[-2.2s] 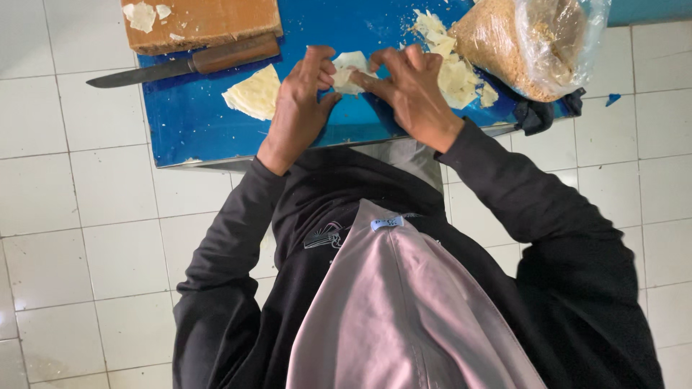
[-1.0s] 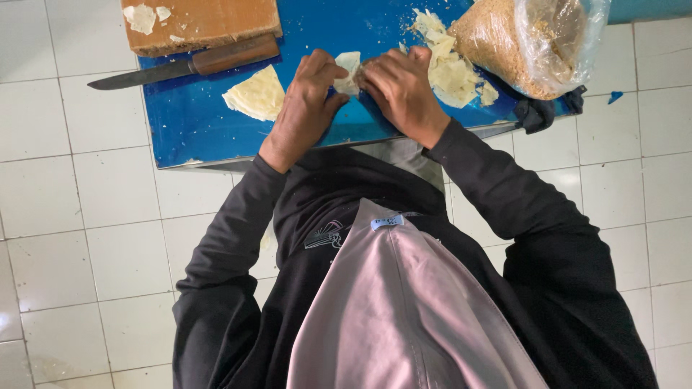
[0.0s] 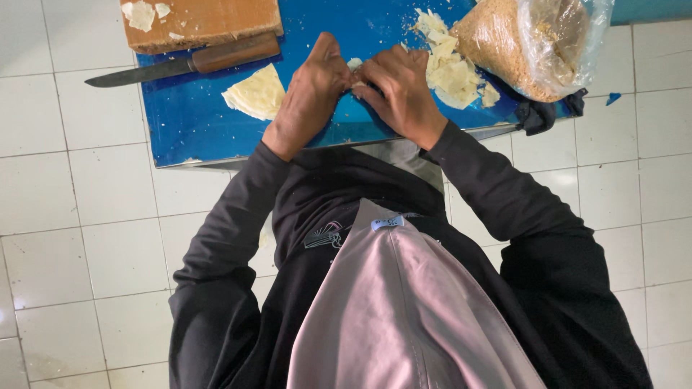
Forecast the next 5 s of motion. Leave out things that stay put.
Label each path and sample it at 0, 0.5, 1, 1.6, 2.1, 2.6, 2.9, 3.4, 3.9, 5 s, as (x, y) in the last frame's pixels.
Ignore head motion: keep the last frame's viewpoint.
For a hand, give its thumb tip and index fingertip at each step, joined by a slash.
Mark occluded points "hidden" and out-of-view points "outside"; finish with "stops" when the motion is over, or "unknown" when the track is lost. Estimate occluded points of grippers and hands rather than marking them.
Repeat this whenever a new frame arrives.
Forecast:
thin pale pastry wrapper: (355, 71) (354, 72) (352, 66) (354, 59) (348, 52) hidden hidden hidden hidden hidden
stack of yellow wedge-shaped wrappers: (255, 93) (255, 93) (255, 93) (255, 93) (259, 94) (262, 95) (258, 92) (294, 73) (296, 72) (312, 80)
thin pale pastry wrapper: hidden hidden hidden hidden hidden hidden hidden (318, 55) (349, 35) (352, 45)
left hand: (351, 79)/(347, 73) (350, 75)/(345, 68) (344, 74)/(338, 66) (343, 59)/(341, 51) (280, 63)/(277, 46) (242, 99)/(225, 87) (251, 90)/(236, 78) (290, 73)/(271, 51) (274, 70)/(265, 56) (312, 71)/(299, 64)
right hand: (355, 89)/(362, 82) (355, 82)/(361, 76) (360, 78)/(364, 69) (371, 65)/(368, 56) (363, 61)/(356, 51) (300, 58)/(301, 54) (259, 107)/(263, 81) (331, 56)/(327, 58) (371, 46)/(359, 38) (337, 69)/(333, 75)

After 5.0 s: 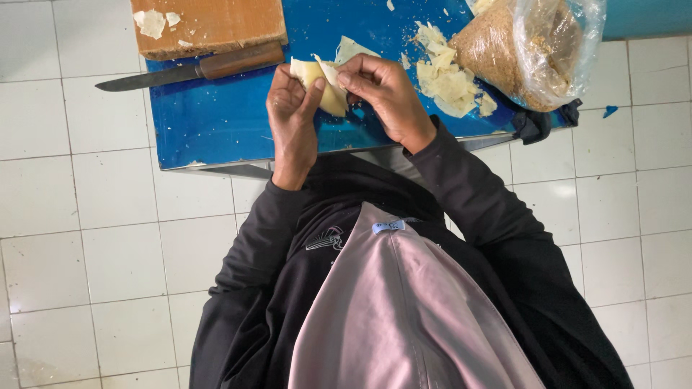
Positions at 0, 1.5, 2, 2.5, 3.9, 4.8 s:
stack of yellow wedge-shaped wrappers: (319, 86) (266, 91) stops
thin pale pastry wrapper: (330, 72) (361, 65) stops
left hand: (320, 78)/(308, 71) (341, 83)/(344, 67) (341, 82)/(341, 63) (340, 81)/(333, 60) (340, 74)/(331, 63) (338, 78)/(337, 74)

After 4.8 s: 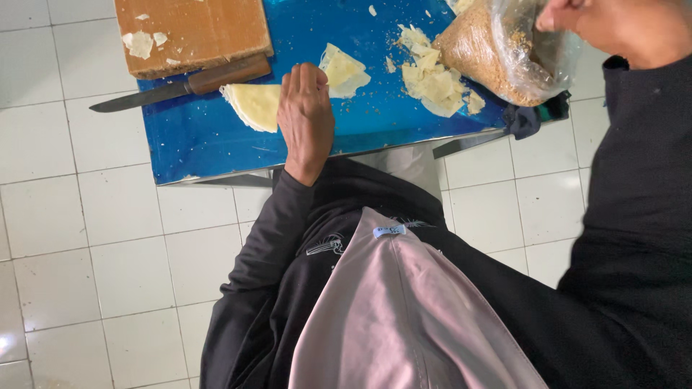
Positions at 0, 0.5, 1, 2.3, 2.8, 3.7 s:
left hand: (321, 85)/(320, 82) (342, 87)/(331, 68) (334, 86)/(331, 71) (339, 75)/(336, 68) (331, 66)/(329, 57) (330, 55)/(327, 56)
right hand: (545, 14)/(547, 24) (358, 77)/(352, 73) (401, 87)/(381, 89) (350, 77)/(352, 67) (349, 67)/(355, 62) (348, 61)/(349, 53)

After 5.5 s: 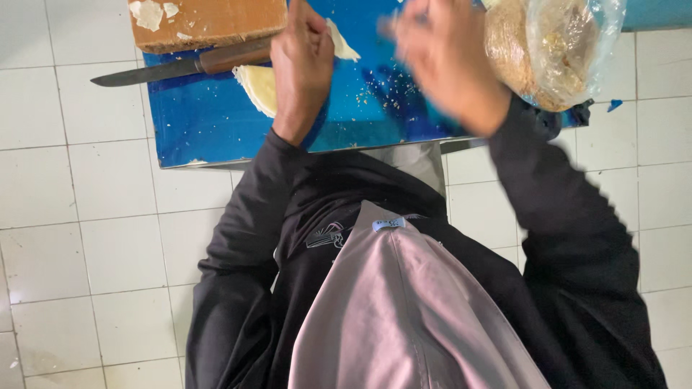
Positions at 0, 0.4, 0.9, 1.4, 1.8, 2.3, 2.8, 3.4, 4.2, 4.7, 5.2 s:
thin pale pastry wrapper: (342, 42) (328, 29) (371, 84) (361, 82) (362, 75) (365, 67) (366, 72) (368, 65) (370, 79) (379, 88) (380, 80)
left hand: (325, 29)/(318, 27) (315, 22)/(306, 22) (356, 72)/(350, 70) (345, 89)/(333, 75) (344, 77)/(334, 67) (359, 85)/(353, 66) (353, 80)/(356, 69) (354, 77)/(352, 60) (364, 96)/(362, 77) (364, 93)/(364, 82) (371, 89)/(371, 72)
right hand: (406, 45)/(391, 39) (357, 141)/(349, 93) (435, 42)/(418, 31) (404, 87)/(396, 78) (383, 73)/(383, 70) (383, 83)/(364, 69) (400, 95)/(380, 76) (523, 42)/(518, 45) (378, 84)/(374, 80) (417, 106)/(401, 104) (405, 103)/(394, 84)

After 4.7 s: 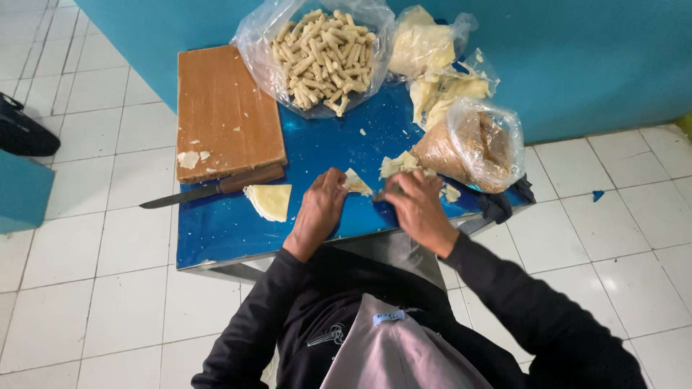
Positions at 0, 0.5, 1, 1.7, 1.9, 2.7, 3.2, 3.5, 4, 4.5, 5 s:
thin pale pastry wrapper: (356, 184) (357, 178) (355, 185) (357, 179) (359, 176) (349, 179) (344, 178) (345, 175) (349, 172) (340, 161) hidden
left hand: (343, 189)/(341, 179) (350, 186)/(347, 172) (352, 200)/(349, 188) (354, 178)/(352, 177) (352, 185)/(355, 183) (343, 185)/(341, 176) (335, 182)/(337, 174) (337, 178)/(337, 171) (335, 173)/(340, 168) (255, 198)/(225, 197) (256, 194)/(245, 194)
right hand: (396, 198)/(380, 197) (383, 196)/(370, 180) (365, 186)/(364, 181) (362, 177)/(366, 176) (360, 186)/(361, 183) (351, 186)/(355, 182) (350, 183)/(352, 177) (351, 179)/(352, 171) (363, 182)/(354, 170) (345, 167)/(347, 166) (329, 67)/(324, 57)

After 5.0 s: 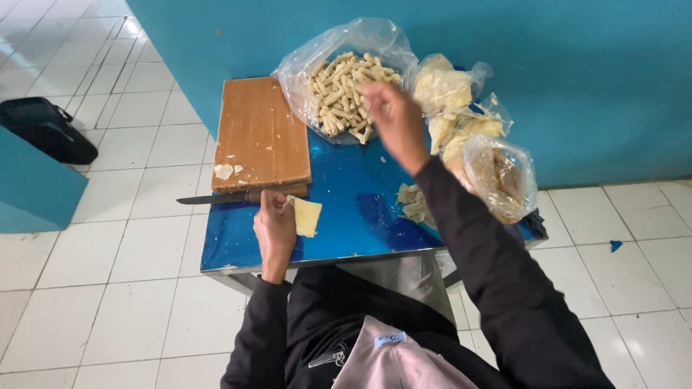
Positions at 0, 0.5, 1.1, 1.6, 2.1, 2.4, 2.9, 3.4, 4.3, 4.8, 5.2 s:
stack of yellow wedge-shaped wrappers: (305, 216) (332, 203) (328, 200) (315, 210) (298, 212) stops
thin pale pastry wrapper: hidden hidden (370, 170) (359, 184) stops
left hand: (290, 204)/(281, 203) (324, 193)/(317, 192) (319, 200)/(310, 188) (309, 202)/(300, 190) (350, 191)/(336, 179) (350, 190)/(340, 182) (347, 192)/(337, 181) (346, 190)/(337, 183) (347, 188)/(344, 176) (346, 189)/(339, 171) (347, 186)/(338, 168)
right hand: (368, 101)/(364, 94) (339, 196)/(338, 193) (386, 158)/(385, 154) (398, 173)/(383, 163) (485, 129)/(465, 129) (460, 132)/(463, 132) (433, 141)/(413, 150) (374, 172)/(355, 167) (512, 186)/(507, 189) (505, 180)/(512, 181) (364, 182)/(364, 182)

